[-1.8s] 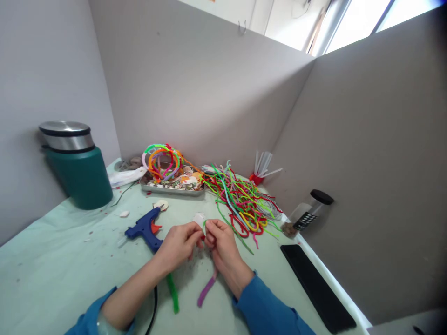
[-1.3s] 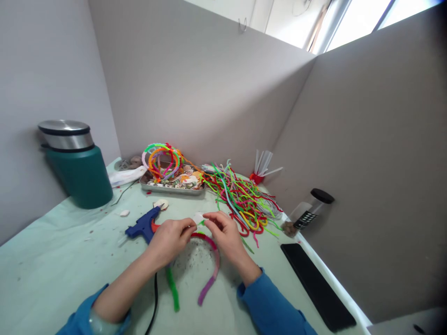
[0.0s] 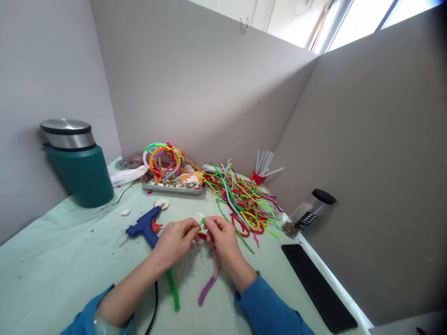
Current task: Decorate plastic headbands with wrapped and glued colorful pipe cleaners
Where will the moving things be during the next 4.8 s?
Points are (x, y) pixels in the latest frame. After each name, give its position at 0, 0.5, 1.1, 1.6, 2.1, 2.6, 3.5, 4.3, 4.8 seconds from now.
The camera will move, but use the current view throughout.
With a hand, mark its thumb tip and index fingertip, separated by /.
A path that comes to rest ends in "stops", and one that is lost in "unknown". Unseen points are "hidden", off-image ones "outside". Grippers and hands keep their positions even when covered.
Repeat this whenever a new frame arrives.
left hand: (199, 228)/(201, 237) (193, 229)/(195, 233) (192, 224)/(192, 230) (198, 225)/(200, 232) (194, 228)/(197, 231) (192, 224)/(194, 227) (195, 227)/(197, 231) (200, 226)/(202, 231) (198, 227)/(198, 234)
right hand: (206, 219)/(204, 226) (206, 226)/(202, 226) (203, 230)/(204, 236) (205, 220)/(203, 226) (204, 230)/(200, 231) (207, 223)/(207, 228) (204, 226)/(200, 224) (205, 224)/(206, 228) (205, 221)/(201, 219)

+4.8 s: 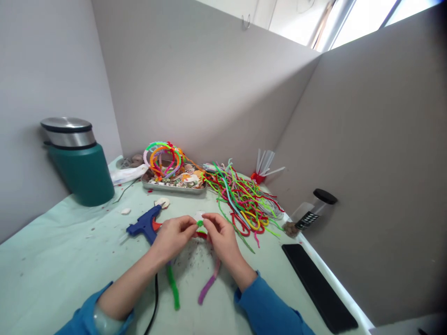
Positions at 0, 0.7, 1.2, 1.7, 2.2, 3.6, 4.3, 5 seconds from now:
left hand: (198, 226)/(198, 233) (194, 226)/(197, 230) (202, 225)/(200, 227) (194, 229)/(196, 235) (193, 219)/(195, 222) (197, 227)/(197, 234) (201, 224)/(197, 228) (204, 223)/(199, 221)
right hand: (206, 220)/(202, 218) (205, 226)/(203, 230) (203, 223)/(203, 227) (203, 230)/(199, 232) (206, 229)/(203, 233) (202, 226)/(198, 225) (201, 225)/(203, 226) (204, 223)/(202, 223)

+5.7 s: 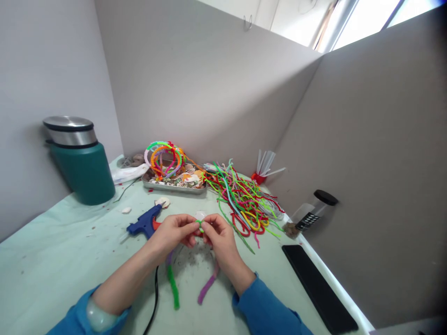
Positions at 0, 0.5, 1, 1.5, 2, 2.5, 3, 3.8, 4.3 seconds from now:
small green pipe cleaner piece: (200, 223) (199, 226) (201, 227) (200, 222) (200, 224) (198, 233) (200, 227) (200, 225) (187, 213)
left hand: (203, 224)/(199, 229) (203, 224)/(197, 230) (203, 227)/(199, 233) (203, 222)/(196, 231) (202, 224)/(196, 232) (200, 235)/(194, 243) (201, 229)/(199, 236) (201, 222)/(200, 228) (190, 214)/(186, 220)
right hand: (203, 222)/(205, 224) (201, 227)/(202, 229) (203, 225)/(204, 228) (206, 223)/(204, 223) (206, 228)/(198, 222) (199, 237)/(198, 236) (203, 231)/(202, 229) stops

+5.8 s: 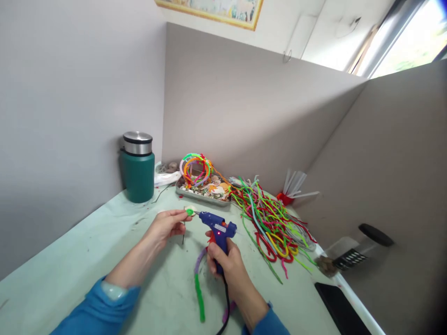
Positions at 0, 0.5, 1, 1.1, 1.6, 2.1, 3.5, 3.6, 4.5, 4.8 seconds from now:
small green pipe cleaner piece: (189, 212) (193, 214) (193, 214) (194, 214) (194, 215) (194, 215) (184, 204) (176, 197) (236, 235) (241, 238)
blue hot glue gun: (218, 230) (218, 232) (217, 233) (217, 233) (217, 232) (216, 233) (208, 233) (196, 229) (180, 223) (180, 223)
headband wrapped in green, red and purple pipe cleaners: (200, 260) (200, 260) (200, 260) (200, 260) (200, 260) (200, 260) (200, 260) (200, 260) (242, 252) (258, 252)
left hand: (190, 214)/(189, 213) (195, 214)/(192, 215) (195, 215)/(193, 216) (195, 215)/(193, 215) (196, 215)/(193, 216) (196, 215)/(193, 216) (184, 206)/(181, 205) (176, 200)/(173, 200) (235, 235)/(233, 235) (238, 237)/(240, 238)
right hand: (211, 242)/(208, 237) (211, 239)/(206, 243) (209, 241)/(206, 253) (209, 241)/(207, 254) (209, 241)/(208, 254) (209, 241)/(208, 256) (202, 241)/(206, 242) (194, 241)/(200, 238) (239, 262)/(241, 263) (238, 255)/(242, 248)

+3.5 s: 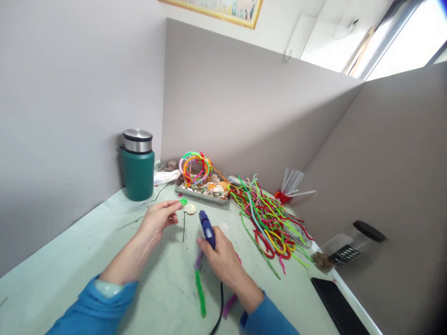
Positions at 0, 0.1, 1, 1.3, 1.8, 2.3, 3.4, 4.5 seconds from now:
small green pipe cleaner piece: (184, 202) (176, 195) (235, 232) (240, 235) (237, 238) hidden hidden (251, 229)
blue hot glue gun: (207, 230) (195, 226) (176, 219) stops
headband wrapped in green, red and purple pipe cleaners: (199, 262) (199, 262) (241, 248) (257, 248) (260, 246) (262, 247) (266, 244) (262, 224)
left hand: (184, 204)/(181, 203) (176, 198)/(173, 197) (234, 231)/(232, 232) (236, 234)/(238, 235) (234, 235)/(235, 238) (236, 238)/(235, 242) (239, 240)/(242, 241) (231, 217)/(230, 215)
right hand: (202, 238)/(205, 239) (194, 238)/(200, 235) (238, 259)/(240, 259) (237, 252)/(241, 245) (240, 250)/(242, 239) (241, 249)/(242, 239) (244, 244)/(245, 239) (259, 230)/(247, 222)

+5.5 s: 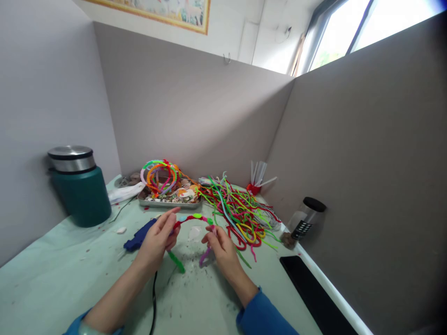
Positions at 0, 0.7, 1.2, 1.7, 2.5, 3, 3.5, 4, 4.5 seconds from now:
left hand: (179, 215)/(182, 208) (184, 224)/(185, 227) (183, 226)/(186, 228) (184, 227)/(187, 229) (186, 226)/(185, 228) (185, 226)/(183, 229) (185, 227)/(180, 232) (186, 230)/(183, 235) (182, 231)/(182, 236)
right hand: (211, 233)/(207, 231) (218, 229)/(211, 234) (220, 229)/(213, 235) (221, 229)/(214, 235) (220, 230)/(213, 235) (218, 231)/(212, 236) (218, 233)/(212, 246) (216, 235)/(213, 244) (215, 235)/(213, 247)

